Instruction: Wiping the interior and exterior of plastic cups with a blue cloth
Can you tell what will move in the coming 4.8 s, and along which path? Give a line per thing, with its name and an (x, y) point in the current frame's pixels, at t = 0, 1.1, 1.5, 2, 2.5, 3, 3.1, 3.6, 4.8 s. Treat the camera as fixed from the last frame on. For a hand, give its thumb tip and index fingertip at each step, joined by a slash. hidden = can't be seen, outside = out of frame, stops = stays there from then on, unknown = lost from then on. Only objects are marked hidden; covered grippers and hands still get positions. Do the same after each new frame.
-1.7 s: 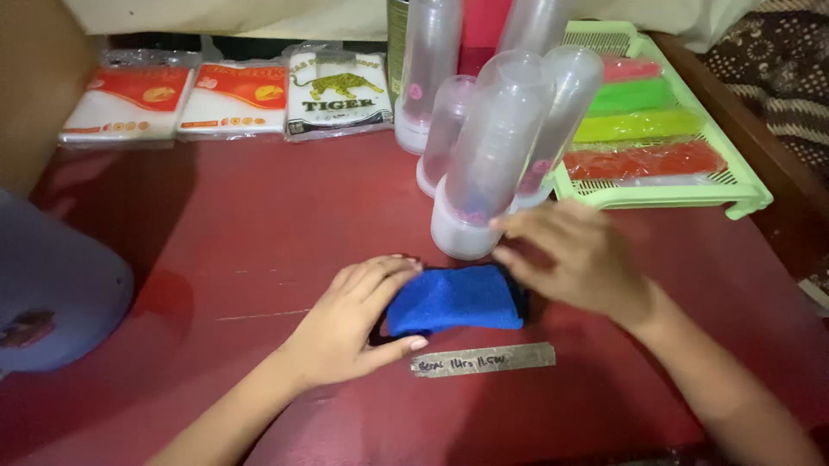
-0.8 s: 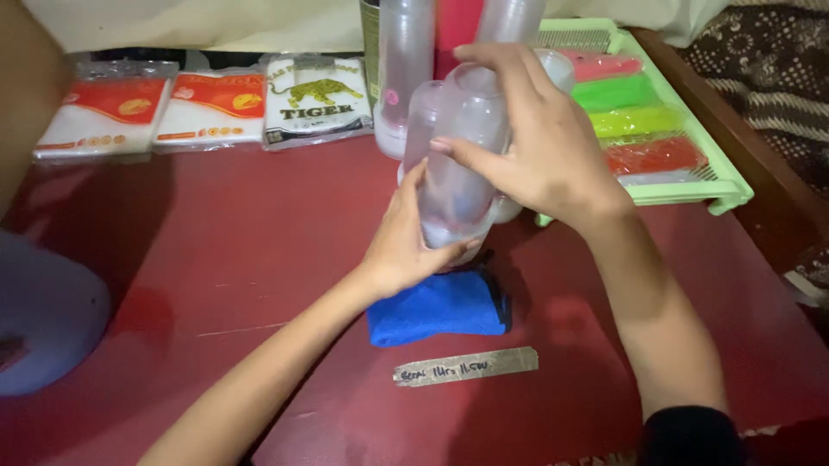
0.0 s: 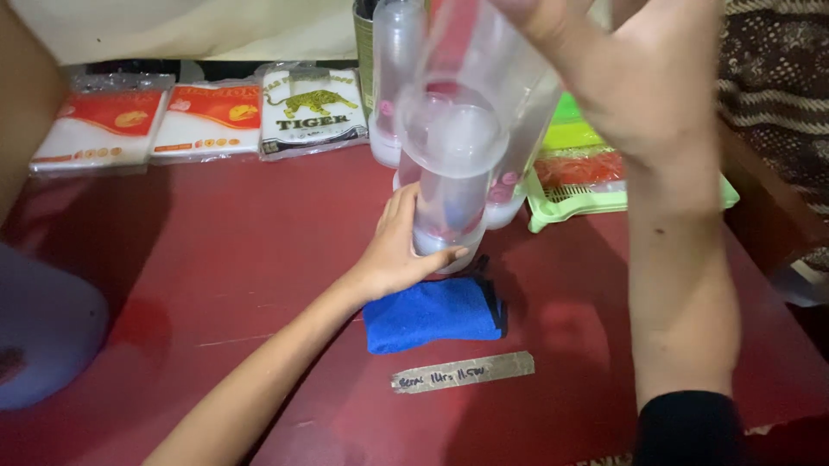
clear plastic cup with pink sticker: (477, 71) (332, 244) (233, 243) (263, 249) (325, 285) (338, 311) (338, 312) (327, 294) (357, 306)
blue cloth with black trim: (433, 313) (433, 313) (411, 315) (391, 307) (385, 290) (372, 279) (370, 283) (357, 321) (363, 294)
left hand: (463, 254)/(434, 187) (313, 244)/(353, 235) (247, 263)/(242, 211) (242, 236)/(284, 231) (287, 261)/(333, 250) (311, 282)/(336, 271) (309, 277)/(337, 274) (285, 265)/(323, 263) (313, 281)/(357, 259)
right hand: (562, 44)/outside (372, 356)/(364, 357) (415, 355)/(382, 291) (398, 326)/(360, 295) (402, 313)/(370, 278) (392, 285)/(352, 266) (389, 296)/(349, 271) (380, 329)/(333, 319) (372, 322)/(343, 282)

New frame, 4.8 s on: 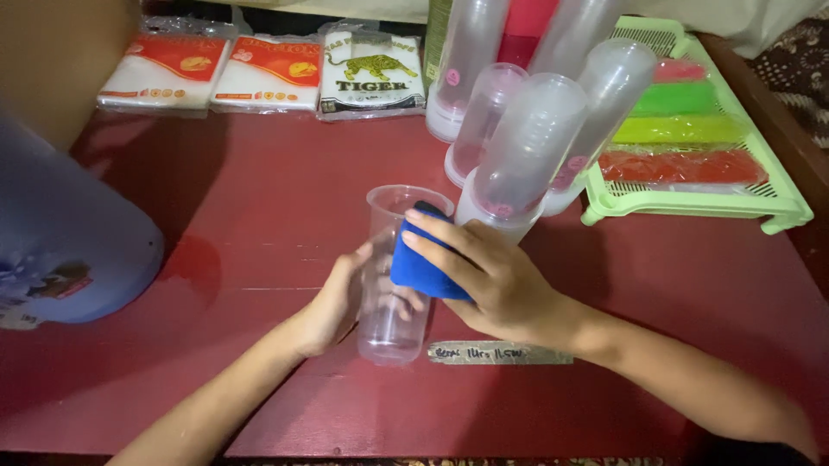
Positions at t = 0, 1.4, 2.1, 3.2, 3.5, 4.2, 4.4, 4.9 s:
clear plastic cup with pink sticker: (400, 276) (384, 269) (392, 295) (389, 284) (406, 294) (391, 286) (384, 288) (392, 297)
blue cloth with black trim: (434, 256) (422, 293) (449, 246) (408, 341) (437, 261) (419, 343) (428, 341) (448, 272)
left hand: (366, 243)/(405, 229) (359, 231)/(364, 200) (400, 275)/(398, 223) (376, 243)/(398, 230) (388, 251)/(415, 235) (387, 256)/(392, 228) (366, 248)/(389, 226) (380, 254)/(410, 243)
right hand: (422, 290)/(406, 245) (420, 308)/(389, 289) (454, 252)/(425, 233) (417, 341)/(375, 331) (463, 276)/(410, 248) (448, 358)/(382, 340) (437, 353)/(391, 329) (458, 285)/(410, 260)

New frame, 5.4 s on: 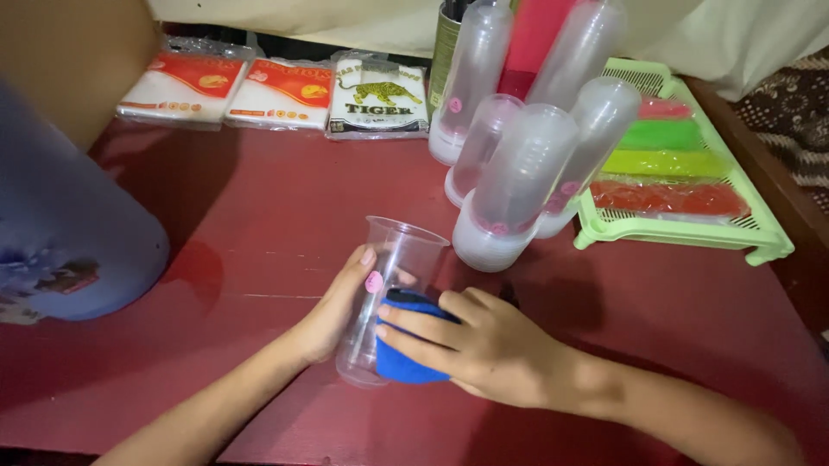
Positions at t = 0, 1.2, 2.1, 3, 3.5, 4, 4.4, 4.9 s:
clear plastic cup with pink sticker: (386, 300) (393, 310) (399, 319) (377, 292) (378, 307) (387, 301) (387, 314) (378, 301)
blue cloth with black trim: (418, 338) (412, 368) (437, 296) (466, 322) (448, 276) (459, 301) (434, 291) (436, 284)
left hand: (371, 253)/(400, 255) (389, 272)/(408, 257) (391, 271)/(423, 260) (352, 236)/(387, 229) (352, 248)/(396, 250) (348, 243)/(386, 230) (367, 253)/(392, 239) (369, 245)/(395, 231)
right hand: (444, 355)/(385, 333) (435, 376)/(372, 364) (459, 314)/(403, 284) (455, 348)/(436, 286) (454, 298)/(441, 261) (448, 277)/(448, 243) (439, 319)/(426, 292) (451, 285)/(421, 292)

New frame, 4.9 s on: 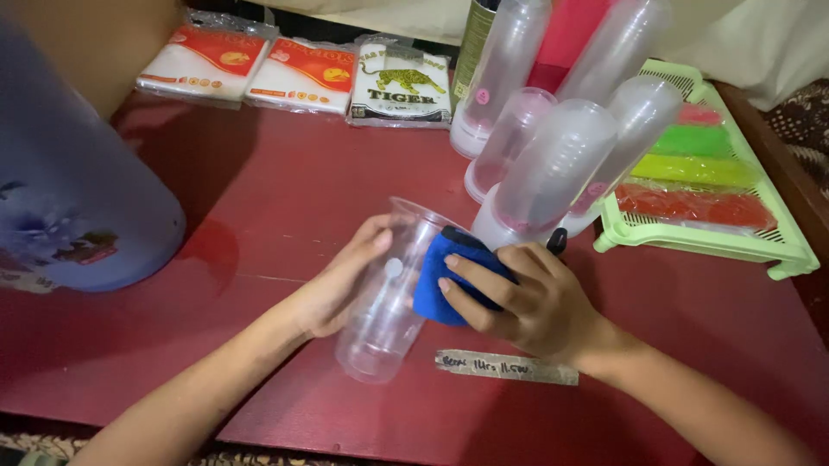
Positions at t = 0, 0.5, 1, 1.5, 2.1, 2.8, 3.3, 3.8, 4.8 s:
clear plastic cup with pink sticker: (395, 291) (409, 285) (413, 294) (414, 300) (404, 282) (409, 274) (408, 283) (405, 280) (392, 297)
left hand: (391, 235)/(415, 221) (412, 279)/(406, 205) (411, 281)/(414, 209) (414, 283)/(428, 237) (386, 243)/(408, 204) (410, 276)/(399, 187) (396, 258)/(395, 197) (384, 232)/(414, 214) (399, 254)/(406, 220)

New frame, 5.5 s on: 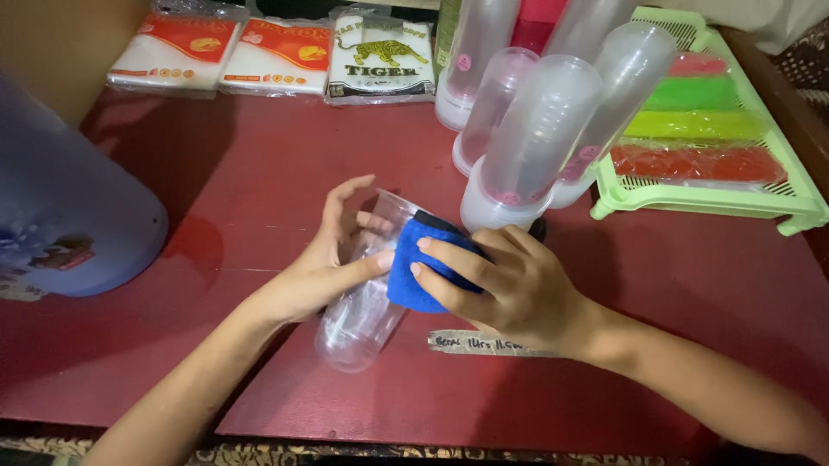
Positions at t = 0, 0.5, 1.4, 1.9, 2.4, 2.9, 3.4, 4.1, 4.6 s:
clear plastic cup with pink sticker: (378, 282) (362, 244) (373, 248) (375, 238) (384, 240) stops
blue cloth with black trim: (435, 265) (430, 275) (425, 284) (425, 292) (423, 294) stops
left hand: (389, 255)/(374, 182) (341, 192)/(357, 196) (353, 209)/(383, 195) (350, 210)/(379, 195) (358, 214)/(383, 190) (343, 216)/(382, 187) (379, 250)/(376, 191) (355, 230)/(381, 193) (375, 242)/(390, 201)
right hand: (445, 280)/(417, 274) (440, 298)/(413, 285) (435, 298)/(407, 295) (428, 312)/(412, 308) (421, 320)/(407, 309) (423, 327)/(407, 312) (421, 319)/(405, 322) (423, 318)/(407, 312) (426, 304)/(402, 318)

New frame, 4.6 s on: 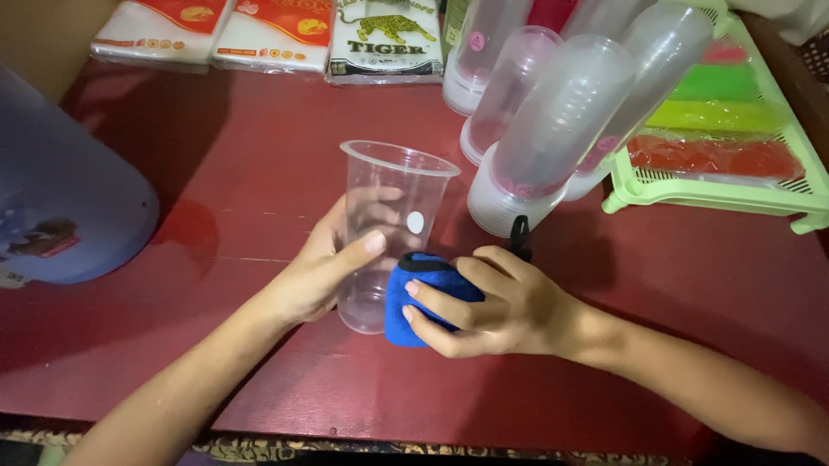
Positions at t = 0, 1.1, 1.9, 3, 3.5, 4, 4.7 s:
clear plastic cup with pink sticker: (386, 238) (407, 240) (392, 242) (398, 232) (395, 236) (384, 221) (389, 233)
blue cloth with black trim: (431, 299) (434, 294) (432, 297) (438, 290) (439, 286) (436, 290) (446, 278)
left hand: (381, 236)/(396, 191) (384, 234)/(403, 181) (384, 241)/(393, 194) (382, 237)/(359, 163) (366, 223)/(375, 166) (395, 249)/(365, 164) (389, 243)/(394, 183)
right hand: (434, 303)/(410, 319) (428, 293)/(413, 307) (427, 293)/(410, 308) (438, 297)/(410, 311) (437, 300)/(412, 306) (430, 304)/(410, 312) (435, 301)/(415, 301)

